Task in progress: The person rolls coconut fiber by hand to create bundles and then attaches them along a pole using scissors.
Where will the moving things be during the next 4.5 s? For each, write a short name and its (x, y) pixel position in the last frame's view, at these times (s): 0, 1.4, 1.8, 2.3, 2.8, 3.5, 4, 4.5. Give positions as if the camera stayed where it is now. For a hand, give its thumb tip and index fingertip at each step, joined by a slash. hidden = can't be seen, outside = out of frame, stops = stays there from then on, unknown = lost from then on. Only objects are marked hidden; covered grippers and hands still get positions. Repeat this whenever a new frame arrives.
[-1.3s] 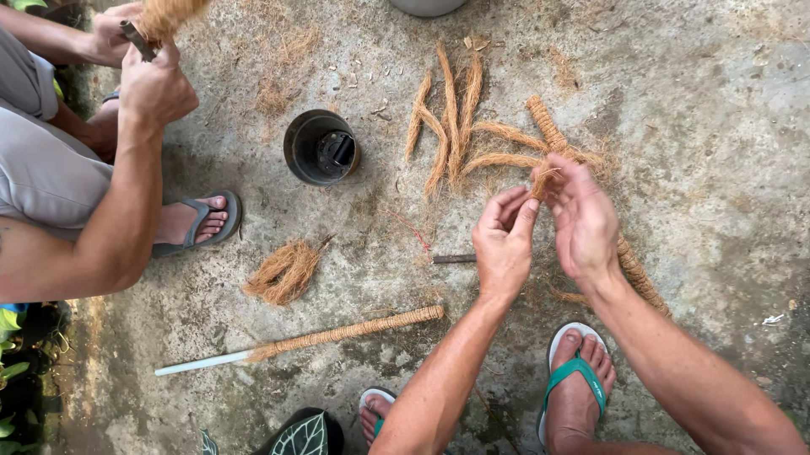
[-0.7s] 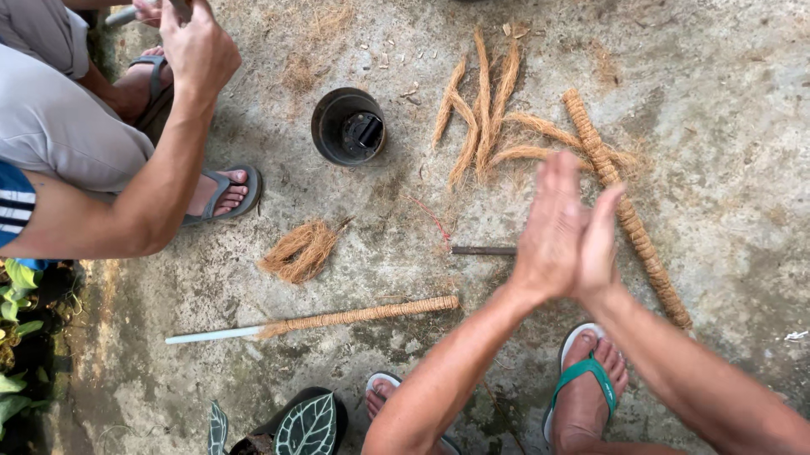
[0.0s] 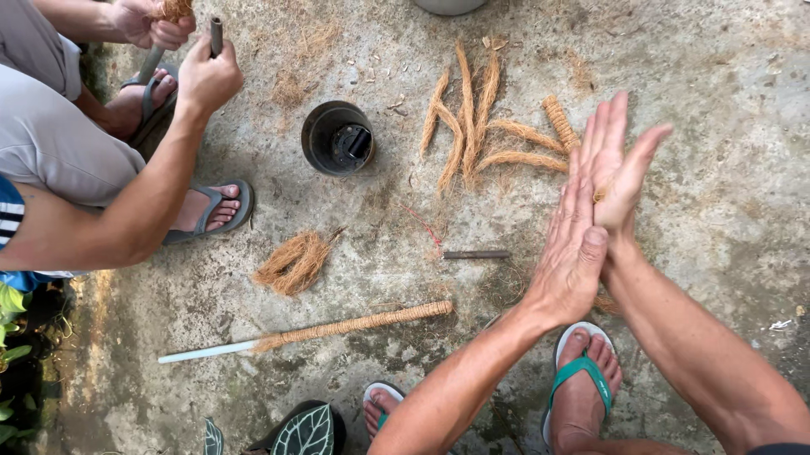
short rolled coconut fiber strand: (600, 193) (515, 214) (594, 189) (589, 192) (602, 183) (565, 173) (529, 153) (491, 234)
left hand: (586, 230)/(576, 163) (488, 170)/(491, 144) (555, 209)/(567, 163) (566, 222)/(565, 168) (576, 216)/(577, 162) (535, 204)/(542, 193) (515, 189)/(510, 185) (472, 184)/(465, 162)
right hand: (677, 132)/(620, 97) (583, 238)/(525, 188) (644, 157)/(593, 126) (653, 140)/(599, 110) (688, 116)/(630, 80) (561, 176)/(551, 159) (538, 189)/(530, 167) (510, 257)/(497, 218)

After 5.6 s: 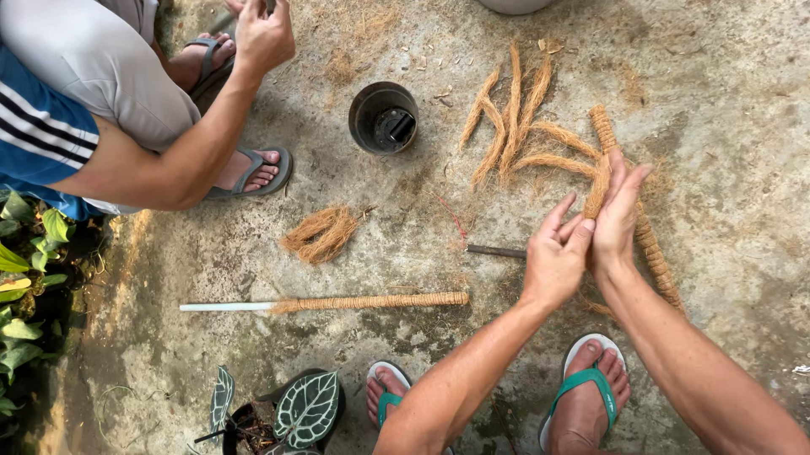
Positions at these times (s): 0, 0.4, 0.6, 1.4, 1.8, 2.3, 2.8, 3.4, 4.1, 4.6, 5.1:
short rolled coconut fiber strand: (597, 192) (575, 203) (551, 214) (600, 213) (627, 213) (575, 209) hidden hidden (552, 204) (551, 211) (550, 219)
left hand: (588, 226)/(575, 197) (566, 224)/(550, 203) (523, 191)/(524, 172) (540, 206)/(548, 185) (611, 241)/(604, 195) (564, 217)/(540, 179) (627, 256)/(612, 194) (617, 241)/(604, 194) (545, 194)/(542, 175) (545, 197)/(542, 174) (523, 187)/(529, 160)
right hand: (649, 171)/(617, 152) (566, 203)/(567, 187) (554, 225)/(547, 203) (603, 236)/(563, 200) (707, 163)/(640, 145) (576, 196)/(576, 181) (712, 163)/(645, 131) (722, 162)/(665, 128) (559, 220)/(555, 190) (606, 225)/(560, 197) (616, 237)/(557, 195)

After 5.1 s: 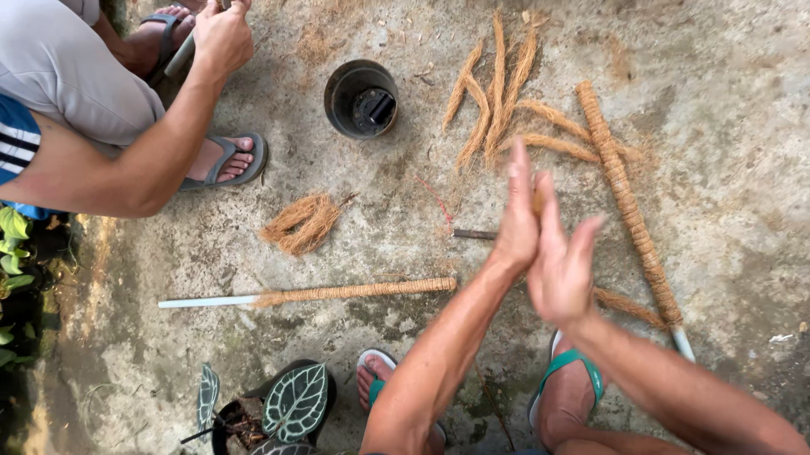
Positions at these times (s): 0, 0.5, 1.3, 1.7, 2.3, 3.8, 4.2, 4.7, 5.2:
short rolled coconut fiber strand: (538, 202) (588, 181) (598, 199) (538, 198) (545, 166) (569, 177) (517, 165) (501, 153) (516, 144)
left hand: (509, 170)/(513, 139) (579, 211)/(577, 191) (577, 230)/(567, 166) (509, 175)/(514, 142) (542, 194)/(538, 180) (562, 209)/(562, 188) (513, 193)/(496, 175) (498, 191)/(492, 181) (466, 193)/(461, 185)
right hand: (607, 220)/(544, 177) (672, 150)/(611, 125) (646, 151)/(588, 128) (590, 216)/(544, 173) (569, 165)/(551, 152) (611, 142)/(582, 125) (514, 184)/(510, 174) (520, 166)/(512, 153) (508, 160)/(505, 147)

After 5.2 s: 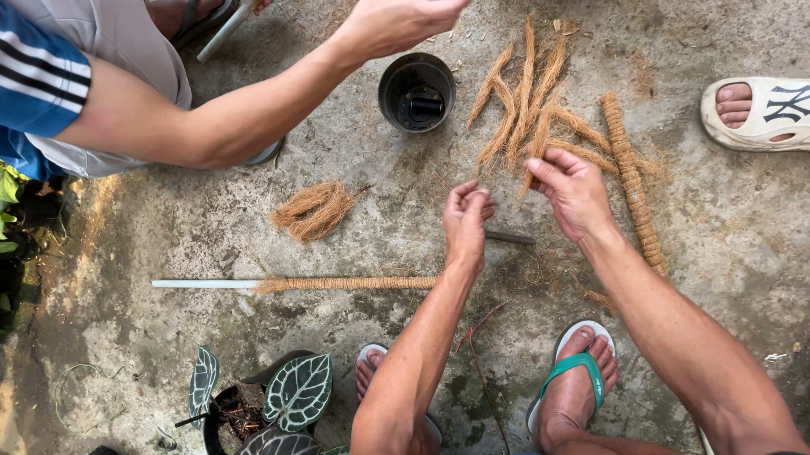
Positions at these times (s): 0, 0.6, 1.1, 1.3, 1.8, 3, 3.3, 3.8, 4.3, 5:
short rolled coconut fiber strand: (538, 149) (509, 135) hidden hidden hidden hidden hidden hidden hidden hidden
bunch of rolled coconut fiber strands: (521, 91) (521, 91) (521, 91) (521, 91) (519, 78) (457, 120) (445, 165) (449, 174) (433, 174) (418, 181)
rolled coconut fiber strand: (580, 152) (580, 152) (580, 152) (580, 152) (580, 152) (580, 152) (580, 152) (572, 139) (646, 97) (584, 138)
rolled coconut fiber strand: (582, 128) (582, 128) (582, 128) (582, 128) (582, 128) (582, 128) (582, 128) (573, 128) (660, 71) (584, 113)
left hand: (485, 193)/(478, 184) (457, 194)/(455, 187) (437, 236)/(427, 224) (446, 240)/(437, 231) (505, 145)/(498, 103) (458, 130)/(463, 124) (461, 157)/(457, 151) (464, 172)/(444, 159) (443, 181)/(431, 171) (425, 193)/(397, 175)
right hand: (534, 163)/(530, 151) (521, 238)/(515, 233) (536, 245)/(541, 237) (556, 235)/(549, 207) (554, 111)/(529, 82) (461, 128)/(460, 121) (489, 176)/(490, 132) (587, 155)/(586, 149) (662, 86)/(662, 90) (587, 143)/(587, 138)

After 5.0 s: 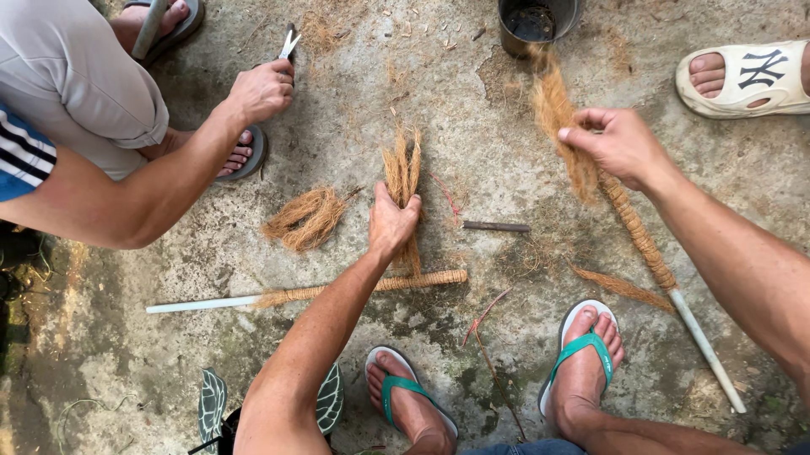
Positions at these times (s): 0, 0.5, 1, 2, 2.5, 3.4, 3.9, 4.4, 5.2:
rolled coconut fiber strand: (564, 133) (552, 134) (516, 136) (478, 188) (472, 190) (473, 185) (474, 165) (462, 201) (448, 214)
rolled coconut fiber strand: (561, 111) (563, 130) (577, 115) stops
left hand: (413, 202)/(383, 186) (417, 201)/(387, 183) (439, 173)/(431, 157) (472, 194)/(482, 198) (484, 191)/(489, 193) (480, 184)/(481, 190) (477, 169)/(476, 156) (468, 171)/(474, 166) (459, 183)/(466, 182)
right hand: (569, 134)/(568, 128) (563, 138)/(559, 137) (518, 148)/(500, 147) (514, 164)/(474, 146) (504, 172)/(491, 159) (491, 186)/(475, 163) (489, 155)/(473, 138) (487, 168)/(475, 138) (508, 155)/(500, 137)

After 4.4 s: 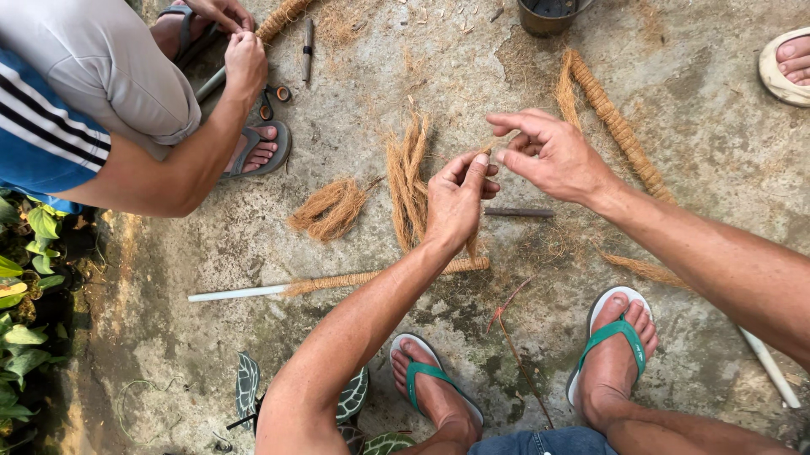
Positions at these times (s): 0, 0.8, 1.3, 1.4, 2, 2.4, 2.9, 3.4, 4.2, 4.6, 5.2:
rolled coconut fiber strand: (478, 190) (464, 203) (471, 189) (480, 183) (500, 145) (530, 113) (542, 120) (500, 123) (527, 110) (483, 118) (501, 96)
left hand: (484, 159)/(490, 155) (475, 171)/(483, 171) (473, 156)/(484, 151) (486, 164)/(495, 154) (476, 109)/(478, 82) (519, 129)/(525, 94) (536, 137)/(525, 102) (490, 109)/(479, 87) (518, 131)/(517, 97) (452, 108)/(467, 81) (503, 112)/(497, 92)
right hand: (501, 155)/(489, 125) (523, 141)/(515, 123) (549, 105)/(513, 106) (560, 91)/(514, 102) (522, 122)/(496, 84) (588, 29)/(558, 11) (598, 30)/(578, 11) (517, 100)/(489, 102) (569, 69)/(539, 50) (523, 111)/(491, 80) (511, 128)/(495, 117)

